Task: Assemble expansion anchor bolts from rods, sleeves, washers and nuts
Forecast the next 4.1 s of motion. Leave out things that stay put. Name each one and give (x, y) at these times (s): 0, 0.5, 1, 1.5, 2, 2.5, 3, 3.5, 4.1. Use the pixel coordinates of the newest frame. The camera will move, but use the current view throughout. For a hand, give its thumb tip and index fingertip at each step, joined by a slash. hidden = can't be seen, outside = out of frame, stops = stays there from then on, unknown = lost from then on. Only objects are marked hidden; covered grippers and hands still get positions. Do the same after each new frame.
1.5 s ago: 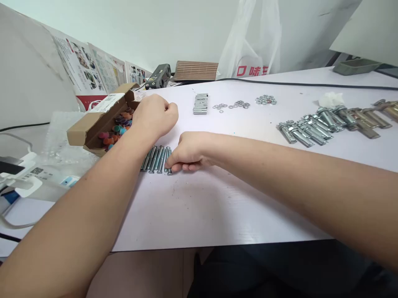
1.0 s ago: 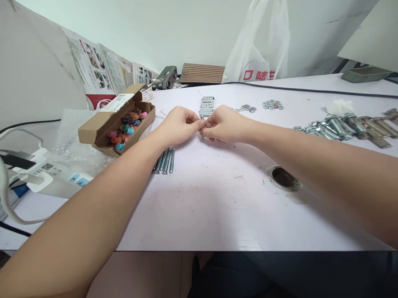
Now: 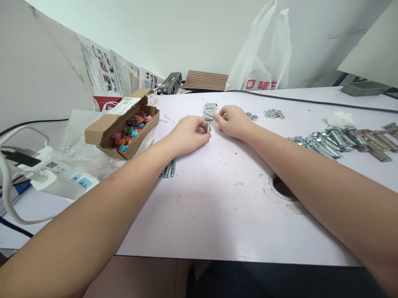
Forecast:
silver expansion sleeve: (210, 118) (215, 120) (207, 129) (213, 133) (210, 136) (210, 136) (210, 135) (210, 134) (206, 136)
flat metal washer: hidden hidden hidden hidden hidden hidden (237, 119) (213, 116) (210, 131)
left hand: (210, 138)/(208, 137) (213, 139)/(210, 139) (212, 138)/(209, 140) (213, 145)/(215, 139) (212, 148)/(213, 145) (217, 141)/(215, 142) (217, 141)/(215, 142) (217, 142)/(211, 145) (216, 142)/(204, 145)
right hand: (212, 118)/(218, 123) (220, 114)/(222, 111) (210, 127)/(209, 122) (226, 109)/(225, 114) (239, 121)/(236, 120) (249, 116)/(248, 117) (235, 121)/(241, 122) (209, 117)/(230, 123) (212, 115)/(221, 126)

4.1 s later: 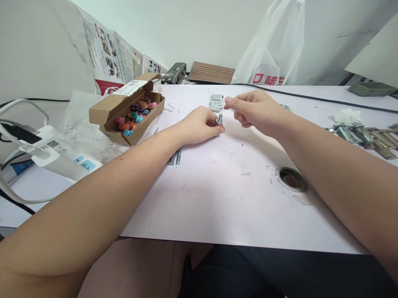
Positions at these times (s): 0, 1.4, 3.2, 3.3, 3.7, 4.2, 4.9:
small spring washer: hidden (239, 99) (219, 119) (219, 119) (219, 120) hidden hidden
silver hex nut: hidden hidden (271, 110) (264, 111) (220, 118) (219, 116) (216, 119)
left hand: (225, 131)/(213, 134) (227, 132)/(219, 135) (227, 131)/(221, 135) (227, 131)/(221, 135) (227, 132)/(214, 136) (225, 134)/(214, 137) (223, 136)/(218, 136)
right hand: (223, 102)/(231, 115) (238, 103)/(251, 111) (271, 115)/(277, 117) unknown

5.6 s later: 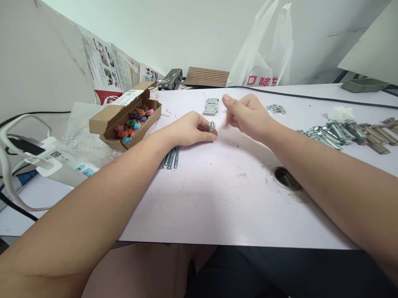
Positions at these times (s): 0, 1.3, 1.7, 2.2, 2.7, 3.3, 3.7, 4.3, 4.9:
silver threaded rod: (211, 128) hidden (294, 140) (294, 140) (294, 140) hidden hidden hidden hidden
silver expansion sleeve: (211, 130) hidden (296, 142) (296, 142) (296, 142) hidden hidden hidden hidden
flat metal washer: (212, 127) hidden (288, 134) (288, 134) (288, 134) hidden hidden hidden hidden
silver hex nut: (212, 124) hidden (287, 133) (287, 133) (287, 133) hidden hidden hidden hidden
silver threaded rod: (176, 158) (176, 158) (176, 158) (176, 158) (180, 157) (212, 121) (213, 123) (212, 123) (213, 126)
silver expansion sleeve: (209, 113) (209, 113) (209, 113) (209, 113) (209, 113) (209, 114) (209, 114) (216, 105) (212, 116)
silver threaded rod: (172, 159) (172, 159) (172, 159) (172, 159) (172, 159) (172, 159) (183, 156) (197, 154) (209, 149)
left hand: (217, 139)/(213, 140) (219, 137)/(217, 138) (214, 104)/(212, 125) (202, 96)/(200, 118) (207, 100)/(202, 123) (217, 129)/(218, 126) (217, 134)/(216, 135) stops

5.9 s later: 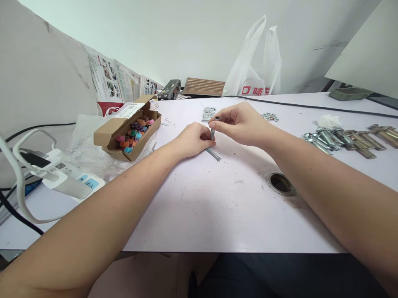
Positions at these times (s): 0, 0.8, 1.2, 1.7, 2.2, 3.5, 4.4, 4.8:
silver expansion sleeve: (215, 124) (211, 133) (212, 134) stops
flat metal washer: hidden hidden (246, 120) (215, 125) (212, 132) stops
right hand: (211, 127)/(215, 133) (240, 112)/(245, 120) (247, 122)/(257, 123) (216, 124)/(231, 125) (227, 120)/(232, 121) (208, 128)/(215, 136) (262, 122)/(266, 121) (261, 123)/(268, 125)

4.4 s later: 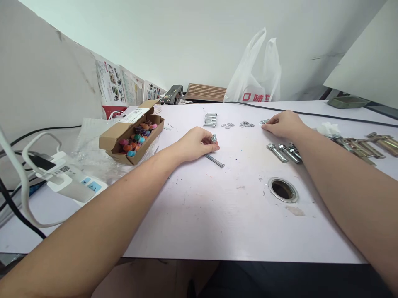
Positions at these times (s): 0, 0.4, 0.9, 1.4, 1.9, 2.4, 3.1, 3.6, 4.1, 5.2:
silver threaded rod: (214, 139) (213, 139) (214, 139) (214, 139) (213, 139) (213, 140) (213, 141) hidden hidden (280, 158)
silver expansion sleeve: (214, 142) (213, 141) (215, 141) (214, 142) (214, 142) (213, 142) (213, 143) hidden hidden (285, 161)
silver hex nut: hidden (261, 127) (225, 123) (212, 135) (212, 136) (213, 136) (213, 138) hidden hidden (271, 146)
left hand: (221, 148)/(217, 150) (221, 148)/(217, 150) (222, 148)/(216, 151) (220, 149)/(212, 152) (219, 149)/(215, 152) (220, 149)/(215, 152) (220, 150)/(214, 153) (217, 150)/(216, 152) (223, 149)/(217, 151) (221, 157)/(218, 153)
right hand: (263, 128)/(267, 127) (262, 129)/(269, 131) (230, 129)/(227, 128) (213, 139)/(216, 139) (214, 139)/(214, 143) (214, 125)/(233, 143) (216, 121)/(229, 139) (211, 141)/(217, 144) (264, 137)/(286, 130) (267, 156)/(279, 144)

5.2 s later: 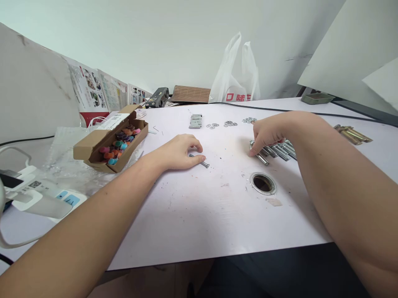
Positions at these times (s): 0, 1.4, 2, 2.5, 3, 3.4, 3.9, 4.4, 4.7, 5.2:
silver threaded rod: (200, 161) (200, 149) (203, 146) (203, 147) (204, 146) (203, 146) (201, 147) stops
flat metal washer: hidden hidden (229, 124) (206, 131) (242, 114) hidden hidden hidden hidden hidden
silver expansion sleeve: (195, 127) (195, 127) (195, 127) (195, 127) (195, 127) (195, 127) (195, 127) (195, 127) (194, 125) (201, 138)
left hand: (205, 158)/(203, 154) (200, 149)/(202, 148) (206, 156)/(202, 158) (207, 156)/(200, 158) (208, 156)/(202, 158) (207, 156)/(202, 157) (203, 156)/(193, 159) (201, 154)/(195, 155) stops
right hand: (249, 153)/(259, 141) (228, 127)/(231, 126) (230, 127)/(232, 125) (206, 129)/(214, 136) (240, 113)/(244, 113) (256, 102)/(268, 105) (193, 131)/(195, 129) (195, 132)/(198, 129) (201, 130)/(207, 131) (202, 139)/(217, 135)

